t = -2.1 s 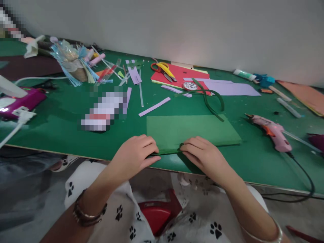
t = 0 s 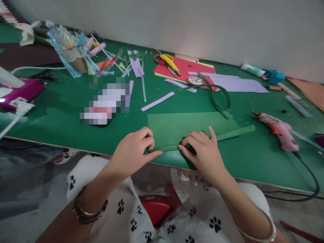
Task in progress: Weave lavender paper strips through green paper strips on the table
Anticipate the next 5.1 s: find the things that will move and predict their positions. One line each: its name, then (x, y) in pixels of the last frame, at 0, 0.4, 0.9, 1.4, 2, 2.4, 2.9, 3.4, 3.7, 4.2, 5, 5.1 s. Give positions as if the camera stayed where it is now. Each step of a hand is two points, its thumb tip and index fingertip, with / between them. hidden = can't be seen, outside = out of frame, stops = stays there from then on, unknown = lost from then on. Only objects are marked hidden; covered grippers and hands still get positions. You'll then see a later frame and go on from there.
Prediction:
green paper sheet: (193, 129) (193, 129) (193, 130) (193, 131) (194, 130) (194, 131) (194, 131) (181, 133) stops
left hand: (158, 149)/(149, 152) (157, 145)/(147, 153) (158, 145)/(155, 146) (190, 177)/(189, 149) (195, 176)/(194, 148) (198, 171)/(196, 149) (203, 177)/(199, 148) (190, 151)/(184, 152) (190, 149)/(182, 152) (188, 149)/(181, 150) (118, 87)/(123, 89) (111, 82)/(115, 81)
right hand: (180, 143)/(184, 149) (184, 142)/(185, 149) (197, 143)/(197, 149) (203, 142)/(203, 148) (209, 139)/(210, 146) (208, 139)/(209, 146) (217, 142)/(217, 148) (208, 150)/(209, 155) (212, 148)/(214, 155) (211, 147)/(214, 154) (228, 147)/(228, 153) (228, 147)/(228, 153)

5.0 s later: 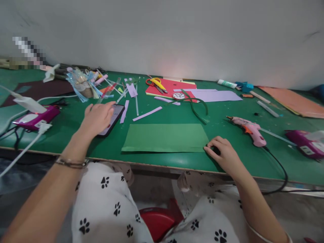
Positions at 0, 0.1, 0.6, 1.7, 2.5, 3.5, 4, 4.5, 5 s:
left hand: (115, 107)/(119, 108) (110, 104)/(113, 102) (174, 153)/(179, 146) (184, 179)/(186, 152) (180, 150)/(174, 150) (154, 147)/(149, 151) (127, 142)/(131, 139) (157, 171)/(159, 149) (143, 171)/(147, 149)
right hand: (204, 146)/(207, 152) (205, 146)/(207, 151) (206, 146)/(205, 148) (186, 169)/(185, 149) (195, 147)/(197, 153) (200, 146)/(203, 152) (200, 146)/(203, 153) (180, 159)/(175, 145) (188, 170)/(187, 148)

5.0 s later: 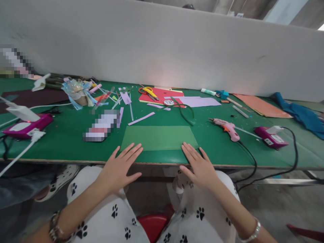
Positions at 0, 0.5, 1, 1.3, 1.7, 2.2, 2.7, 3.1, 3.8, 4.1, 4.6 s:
green paper sheet: (159, 138) (159, 139) (158, 136) (158, 147) (150, 156) (131, 161) (137, 160) (155, 165) (156, 159) (162, 154) (143, 169)
left hand: (140, 170)/(143, 150) (129, 169)/(130, 150) (155, 145)/(155, 146) (167, 140)/(160, 142) (160, 139)/(152, 142) (139, 134)/(133, 141) (155, 135)/(151, 137) (159, 142)/(152, 145) (108, 142)/(107, 148) (104, 128)/(107, 131) (157, 142)/(152, 145)
right hand: (180, 164)/(178, 146) (193, 163)/(193, 148) (184, 145)/(181, 147) (178, 140)/(173, 141) (191, 134)/(187, 141) (208, 127)/(201, 125) (166, 136)/(167, 142) (165, 137)/(168, 145) (183, 134)/(184, 143) (185, 131)/(185, 138) (170, 140)/(166, 141)

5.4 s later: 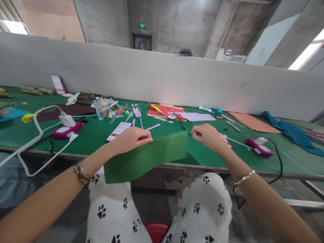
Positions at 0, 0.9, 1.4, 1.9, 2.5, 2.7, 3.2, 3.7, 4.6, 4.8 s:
green paper sheet: (147, 156) (160, 158) (170, 154) (171, 152) (158, 161) (152, 159) (158, 157) (165, 158) (175, 151) (166, 152)
left hand: (152, 139)/(146, 144) (159, 138)/(154, 142) (129, 135)/(127, 141) (164, 141)/(161, 136) (164, 143)/(151, 147) (158, 143)/(144, 145) (161, 139)/(152, 146) (158, 138)/(155, 143) (140, 121)/(144, 119) (162, 149)/(170, 143)
right hand: (196, 133)/(196, 138) (166, 138)/(169, 145) (180, 136)/(185, 144) (175, 138)/(176, 144) (182, 139)/(182, 145) (193, 136)/(194, 142) (171, 140)/(170, 143) (171, 140)/(178, 145) (190, 142)/(190, 148) (182, 135)/(178, 140)

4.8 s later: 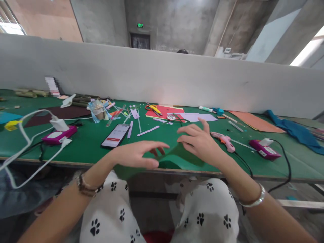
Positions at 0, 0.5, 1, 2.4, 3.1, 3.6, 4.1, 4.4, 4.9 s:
green paper sheet: (165, 160) (164, 166) (155, 161) (160, 164) (160, 158) (168, 163) (161, 156) (160, 158) (162, 160)
left hand: (159, 159)/(169, 150) (157, 124)/(156, 118) (154, 123)/(152, 129) (160, 126)/(158, 132) (162, 123)/(158, 131) (159, 123)/(156, 131) (161, 122)/(155, 131) (163, 125)/(160, 133) (164, 127)/(160, 134)
right hand: (183, 139)/(178, 146) (170, 138)/(164, 143) (162, 127)/(164, 128) (162, 127)/(164, 131) (161, 124)/(165, 130) (161, 125)/(165, 130) (162, 128)/(166, 132) (163, 126)/(165, 130) (163, 126)/(169, 131)

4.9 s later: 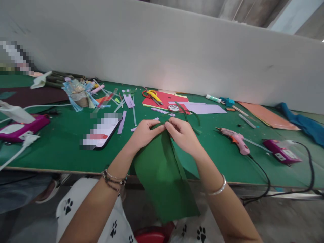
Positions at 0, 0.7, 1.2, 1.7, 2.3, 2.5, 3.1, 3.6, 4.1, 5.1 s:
green paper sheet: (163, 175) (168, 171) (167, 164) (169, 165) (171, 160) (171, 160) (171, 160) (171, 158) (170, 152) (168, 150)
left hand: (168, 125)/(161, 134) (169, 132)/(163, 134) (167, 126)/(159, 133) (164, 125)/(155, 132) (162, 123)/(155, 131) (164, 124)/(157, 131) (164, 124)/(154, 132) (163, 123)/(155, 131) (162, 122)/(156, 127) (157, 120)/(151, 127)
right hand: (165, 123)/(174, 132) (166, 122)/(173, 132) (166, 123)/(175, 132) (162, 129)/(167, 133) (163, 127)/(167, 127) (165, 125)/(168, 131) (166, 125)/(175, 135) (163, 127)/(172, 136) (171, 120)/(181, 132) (169, 126)/(183, 134)

